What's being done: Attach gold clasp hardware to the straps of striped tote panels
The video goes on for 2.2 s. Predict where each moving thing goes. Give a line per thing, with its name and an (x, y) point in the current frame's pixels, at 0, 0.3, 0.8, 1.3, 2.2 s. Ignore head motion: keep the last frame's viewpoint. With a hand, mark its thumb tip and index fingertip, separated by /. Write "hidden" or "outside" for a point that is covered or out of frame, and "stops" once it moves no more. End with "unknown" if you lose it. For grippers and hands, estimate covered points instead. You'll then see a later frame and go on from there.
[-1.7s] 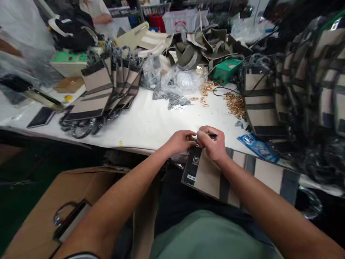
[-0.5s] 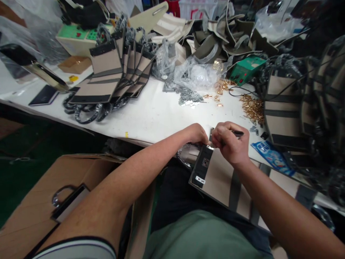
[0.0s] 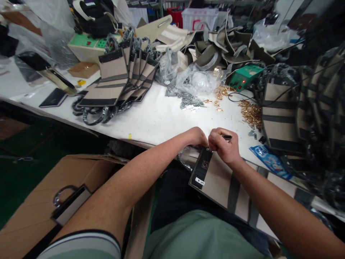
striped tote panel with handles: (248, 193) (248, 189) (248, 193) (237, 189) (291, 222)
gray-handled hand tool: (224, 137) (231, 135) (229, 138) (212, 132) (239, 115)
right hand: (211, 132)/(216, 145) (216, 134)/(221, 146) (216, 133)/(221, 146) (214, 133)/(218, 131) outside

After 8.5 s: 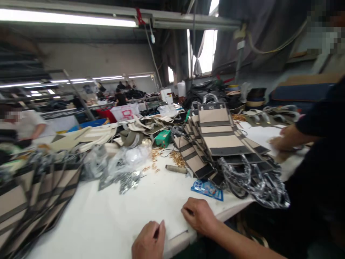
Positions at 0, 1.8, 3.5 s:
right hand: (184, 210)/(185, 217) (177, 213)/(175, 213) (208, 240)/(207, 243)

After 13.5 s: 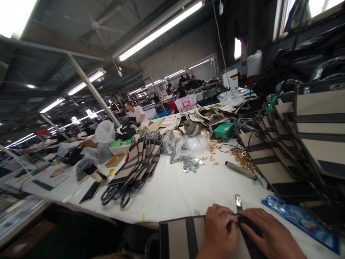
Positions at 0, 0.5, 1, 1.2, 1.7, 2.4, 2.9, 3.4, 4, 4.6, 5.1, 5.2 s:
striped tote panel with handles: (205, 243) outside outside (214, 257) (211, 255) (210, 254) (210, 253) (210, 252) (210, 250) (212, 255) stops
small gold clasp piece: hidden hidden hidden hidden hidden hidden hidden hidden (264, 181) (259, 182) (239, 213) (239, 213)
left hand: (231, 226)/(238, 223) (237, 235)/(241, 224) (238, 238)/(240, 220) (241, 238)/(241, 219) (240, 236)/(239, 216) (242, 236)/(240, 215) stops
right hand: (243, 226)/(239, 216) (242, 221)/(237, 215) (249, 222)/(243, 215) (248, 220)/(244, 217) (249, 220)/(242, 214) (250, 225)/(241, 214) (254, 209)/(249, 201) unknown

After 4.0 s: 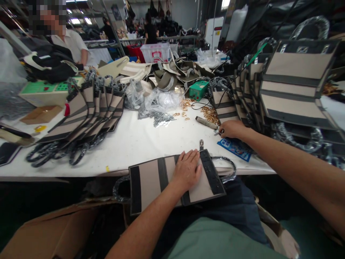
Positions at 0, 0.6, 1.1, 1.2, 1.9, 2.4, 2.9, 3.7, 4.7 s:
small gold clasp piece: (220, 131) (217, 132) (201, 152) (200, 153) (202, 154) hidden hidden hidden hidden
small silver backing plate: hidden hidden hidden hidden hidden hidden hidden (162, 124) (200, 150)
left hand: (200, 166)/(201, 154) (200, 166)/(201, 154) (201, 167)/(201, 154) (201, 166)/(200, 153) (201, 158)/(203, 155) (200, 157)/(202, 157) (200, 158)/(200, 159) stops
right hand: (223, 137)/(220, 133) (220, 135)/(219, 135) (202, 154)/(200, 156) (203, 154)/(200, 156) (204, 155)/(203, 157) (176, 133)/(175, 132) (165, 125)/(166, 124) (164, 125)/(163, 124) (199, 145)/(197, 148)

